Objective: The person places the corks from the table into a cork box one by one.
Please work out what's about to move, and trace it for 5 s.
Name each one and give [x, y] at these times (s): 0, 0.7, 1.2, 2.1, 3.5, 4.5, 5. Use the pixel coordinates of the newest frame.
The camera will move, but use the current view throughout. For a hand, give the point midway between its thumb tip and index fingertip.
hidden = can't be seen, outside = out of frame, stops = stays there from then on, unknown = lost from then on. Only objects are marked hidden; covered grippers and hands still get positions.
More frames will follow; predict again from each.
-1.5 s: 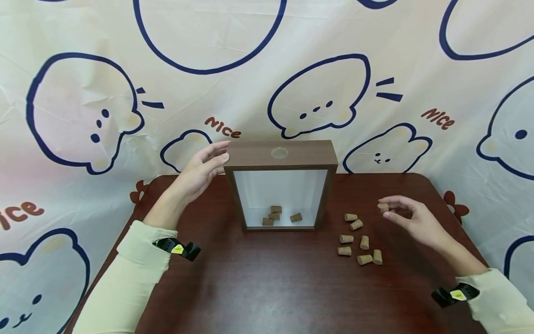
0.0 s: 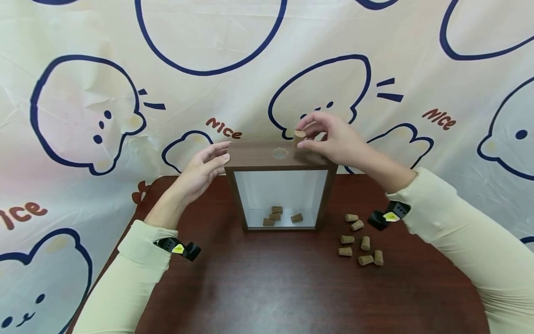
tan cork: [299, 138] [279, 177] hidden hidden hidden hidden hidden
tan cork: [378, 258] [378, 258] [378, 258] [378, 258] [378, 259] [386, 256] [389, 247]
right hand: [293, 139] [276, 146] [323, 151] [393, 228] [372, 258] [376, 256] [380, 245]

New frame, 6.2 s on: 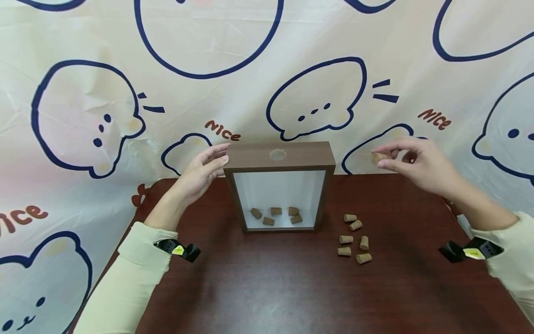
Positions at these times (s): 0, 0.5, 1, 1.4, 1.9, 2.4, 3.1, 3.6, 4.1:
tan cork: [379, 159] [346, 139] [316, 137] [290, 138] hidden hidden hidden hidden hidden
right hand: [370, 159] [337, 138] [308, 134] [286, 134] [272, 143] [304, 144] [377, 194] [388, 230] [376, 240]

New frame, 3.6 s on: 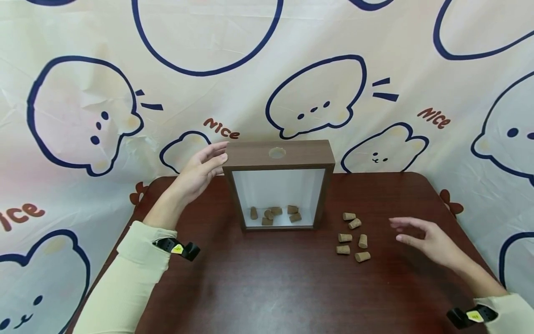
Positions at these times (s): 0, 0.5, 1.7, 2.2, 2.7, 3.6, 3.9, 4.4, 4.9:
tan cork: [363, 241] [363, 241] [365, 244] [372, 239] [384, 224] [368, 154] [349, 139] [304, 140] [282, 140]
right hand: [387, 228] [374, 239] [356, 244] [365, 239] [376, 221] [359, 155] [340, 139] [297, 137] [279, 137]

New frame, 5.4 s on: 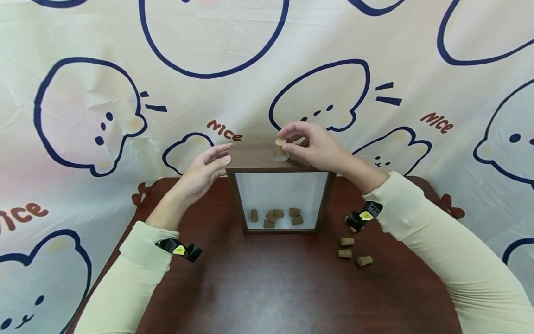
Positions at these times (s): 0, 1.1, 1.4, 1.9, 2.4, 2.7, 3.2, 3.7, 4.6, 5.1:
tan cork: [365, 261] [365, 261] [365, 261] [365, 261] [365, 261] [363, 263] [371, 252] [385, 220] [357, 148] [311, 140]
right hand: [275, 143] [363, 188] [383, 214] [380, 248] [358, 261] [353, 263] [363, 252] [376, 219] [347, 148] [305, 139]

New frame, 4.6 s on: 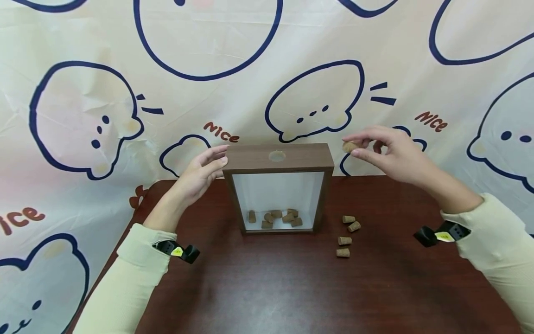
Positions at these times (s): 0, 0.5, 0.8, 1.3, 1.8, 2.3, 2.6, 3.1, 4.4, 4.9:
tan cork: [350, 148] [305, 140] [289, 141] [278, 147] hidden hidden hidden hidden hidden hidden
tan cork: [354, 226] [354, 226] [354, 226] [354, 226] [354, 226] [354, 226] [354, 226] [354, 226] [354, 227] [366, 225]
right hand: [342, 148] [300, 140] [283, 140] [271, 147] [291, 147] [352, 170] [365, 192] [366, 220] [348, 227] [361, 224]

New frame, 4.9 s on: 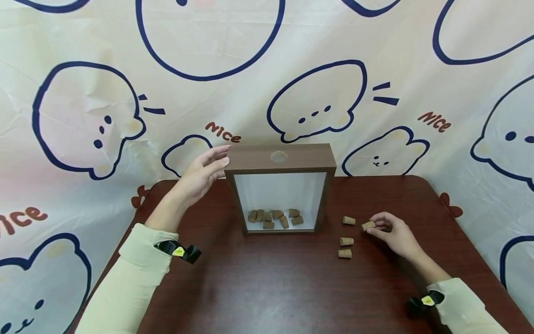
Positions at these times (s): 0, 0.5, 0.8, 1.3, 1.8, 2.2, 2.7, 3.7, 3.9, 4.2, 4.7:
tan cork: [368, 225] [382, 204] [378, 185] [351, 148] [309, 141] [281, 148] hidden hidden hidden hidden hidden
right hand: [363, 224] [376, 203] [369, 184] [340, 146] [299, 140] [274, 147] [289, 147] [364, 196] [364, 205] [360, 214] [345, 217]

